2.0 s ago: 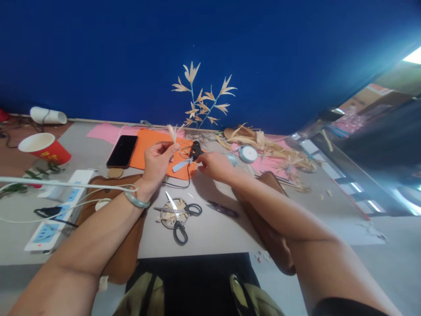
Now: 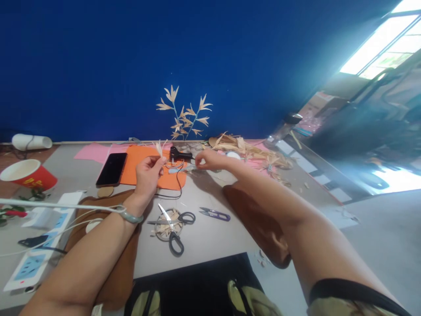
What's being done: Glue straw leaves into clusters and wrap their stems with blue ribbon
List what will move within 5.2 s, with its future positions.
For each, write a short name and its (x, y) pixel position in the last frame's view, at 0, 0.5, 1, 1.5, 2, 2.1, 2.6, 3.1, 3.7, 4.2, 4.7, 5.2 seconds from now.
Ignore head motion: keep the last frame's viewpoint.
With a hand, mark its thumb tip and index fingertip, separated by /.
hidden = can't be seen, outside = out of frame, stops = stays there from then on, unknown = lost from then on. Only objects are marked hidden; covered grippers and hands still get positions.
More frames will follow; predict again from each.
straw leaf cluster: (160, 149) (161, 150) (162, 151) (164, 151) (172, 154) (172, 156) (175, 159) (174, 157) (180, 158) (181, 161) (185, 171) (186, 170)
light blue ribbon strip: (181, 169) (197, 160) (195, 175) (188, 161) (184, 165) (184, 165) (185, 167) (188, 159) (190, 160) (191, 161) (192, 161) (197, 159)
left hand: (166, 157)/(163, 160) (167, 158)/(163, 161) (168, 159)/(164, 162) (170, 159)/(167, 163) (177, 164)/(175, 167) (177, 164)/(175, 168) (180, 166)/(177, 173) (177, 164)/(176, 167) (184, 169)/(182, 169) (186, 170)/(185, 173) (189, 174)/(189, 176) (189, 174)/(190, 178)
right hand: (200, 166)/(198, 167) (214, 165)/(214, 167) (202, 178)/(202, 175) (187, 164)/(189, 166) (186, 169)/(187, 170) (184, 170)/(185, 169) (190, 174)/(182, 170) (190, 159)/(192, 168) (189, 161)/(192, 169) (190, 163)/(190, 169) (190, 165)/(190, 169) (194, 163)/(194, 166)

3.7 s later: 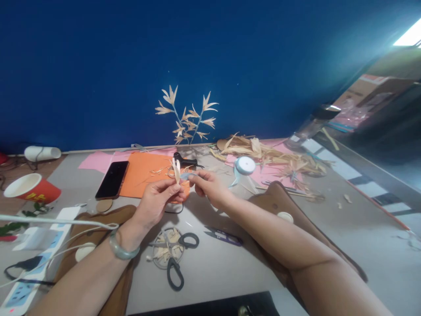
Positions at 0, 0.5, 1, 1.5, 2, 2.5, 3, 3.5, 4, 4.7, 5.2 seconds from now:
straw leaf cluster: (177, 172) (178, 176) (183, 187) (184, 187) (184, 186) (183, 181) (188, 181) (182, 181) (191, 186) (193, 188) (192, 191)
light blue ribbon strip: (186, 176) (187, 178) (188, 178) (194, 176) (193, 176) (202, 181) (196, 181) (189, 181) hidden hidden hidden
left hand: (181, 185)/(181, 184) (183, 188)/(183, 190) (186, 193)/(188, 194) (186, 193)/(189, 196) (186, 193)/(188, 195) (185, 190)/(186, 193) (187, 190)/(188, 192) (185, 188)/(186, 191) (190, 194)/(191, 196) (191, 197)/(192, 199) (192, 200)/(194, 202)
right hand: (189, 174)/(192, 183) (189, 177)/(190, 184) (190, 180)/(190, 183) (194, 177)/(194, 180) (192, 178)/(192, 182) (189, 184)/(186, 172) (193, 177)/(194, 181) (194, 178)/(198, 184) (193, 185)/(192, 182) (192, 188)/(191, 186) (189, 188)/(191, 188)

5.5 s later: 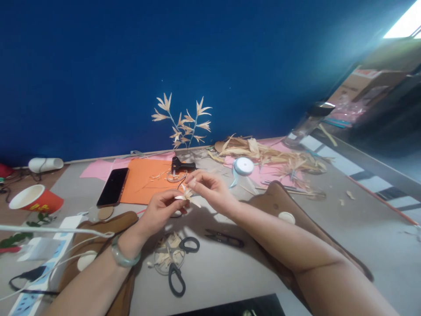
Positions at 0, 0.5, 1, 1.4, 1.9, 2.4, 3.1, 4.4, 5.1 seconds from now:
straw leaf cluster: (187, 193) (185, 193) (179, 185) (179, 187) (176, 179) (165, 173) (166, 177) (163, 173) (170, 175)
light blue ribbon strip: hidden hidden (193, 186) (190, 183) (186, 179) (181, 179) (184, 197) (180, 187) (182, 179)
left hand: (187, 200)/(189, 203) (186, 199)/(188, 203) (181, 193)/(183, 196) (180, 193)/(180, 195) (178, 190)/(180, 192) (170, 185)/(173, 187) (170, 189)/(171, 191) (168, 184)/(169, 185) (173, 190)/(174, 190)
right hand: (189, 183)/(192, 190) (190, 181)/(193, 188) (196, 168)/(190, 181) (185, 195)/(193, 199) (188, 181)/(188, 185) (192, 184)/(186, 182) (193, 200)/(192, 203) (185, 187)/(185, 188) (188, 177)/(192, 185)

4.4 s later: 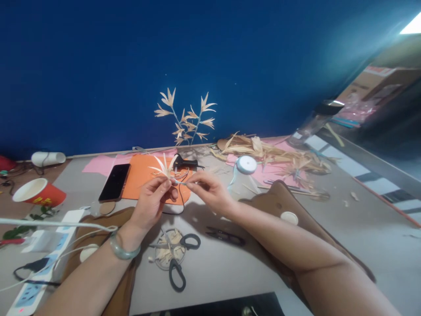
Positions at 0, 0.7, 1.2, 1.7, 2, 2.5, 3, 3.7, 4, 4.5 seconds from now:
straw leaf cluster: (166, 169) (173, 172) (181, 175) (182, 173) (181, 172) (182, 173) (186, 178) (188, 178) (187, 179) (185, 180)
light blue ribbon strip: (182, 183) (185, 176) (186, 185) (184, 183) (182, 182) (183, 183) (211, 210) stops
left hand: (170, 181)/(172, 182) (175, 187)/(176, 187) (182, 188)/(184, 193) (182, 186)/(180, 187) (179, 184)/(176, 184) (178, 184)/(178, 184) (183, 187)/(183, 185) (184, 187)/(185, 192) stops
right hand: (188, 184)/(187, 185) (191, 174)/(195, 182) (188, 184)/(183, 188) (188, 182)/(185, 183) (187, 182)/(187, 183) (187, 184)/(184, 183) (184, 185)/(186, 187) stops

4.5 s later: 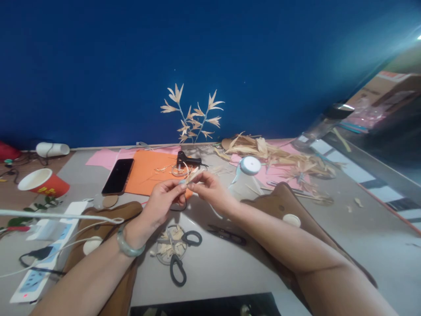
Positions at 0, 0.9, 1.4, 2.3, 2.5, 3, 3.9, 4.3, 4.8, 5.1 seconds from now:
straw leaf cluster: (190, 177) (188, 176) (172, 164) (162, 163) (161, 163) (163, 161) (167, 163) (172, 163) stops
light blue ribbon strip: (215, 211) (213, 209) (182, 177) (186, 182) (184, 181) (189, 183) (169, 172) stops
black hot glue gun: (188, 160) (188, 160) (188, 160) (188, 160) (188, 160) (184, 159) (194, 173) (191, 181) stops
left hand: (188, 184)/(188, 188) (187, 183)/(186, 187) (172, 175)/(169, 179) (165, 171)/(163, 174) (164, 171)/(162, 174) (165, 170)/(164, 172) (166, 172)/(167, 174) (169, 173)/(172, 175) stops
right hand: (187, 184)/(192, 184) (189, 183)/(192, 183) (197, 192)/(196, 192) (225, 239)/(222, 241) (205, 230)/(205, 228) (186, 168)/(190, 163) (194, 185)/(196, 190) (194, 190)/(193, 189) (195, 188)/(199, 193) (195, 189)/(198, 191)

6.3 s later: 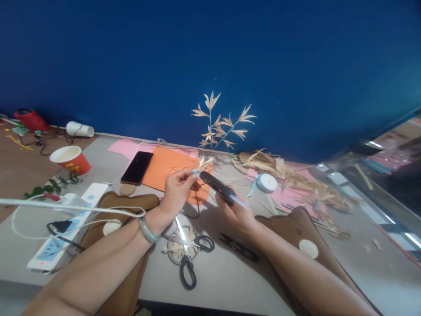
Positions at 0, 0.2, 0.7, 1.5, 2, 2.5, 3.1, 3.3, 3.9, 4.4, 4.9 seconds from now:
right hand: (219, 196)/(219, 198) (219, 195)/(218, 197) (219, 198)/(218, 195) (220, 197)/(217, 193) stops

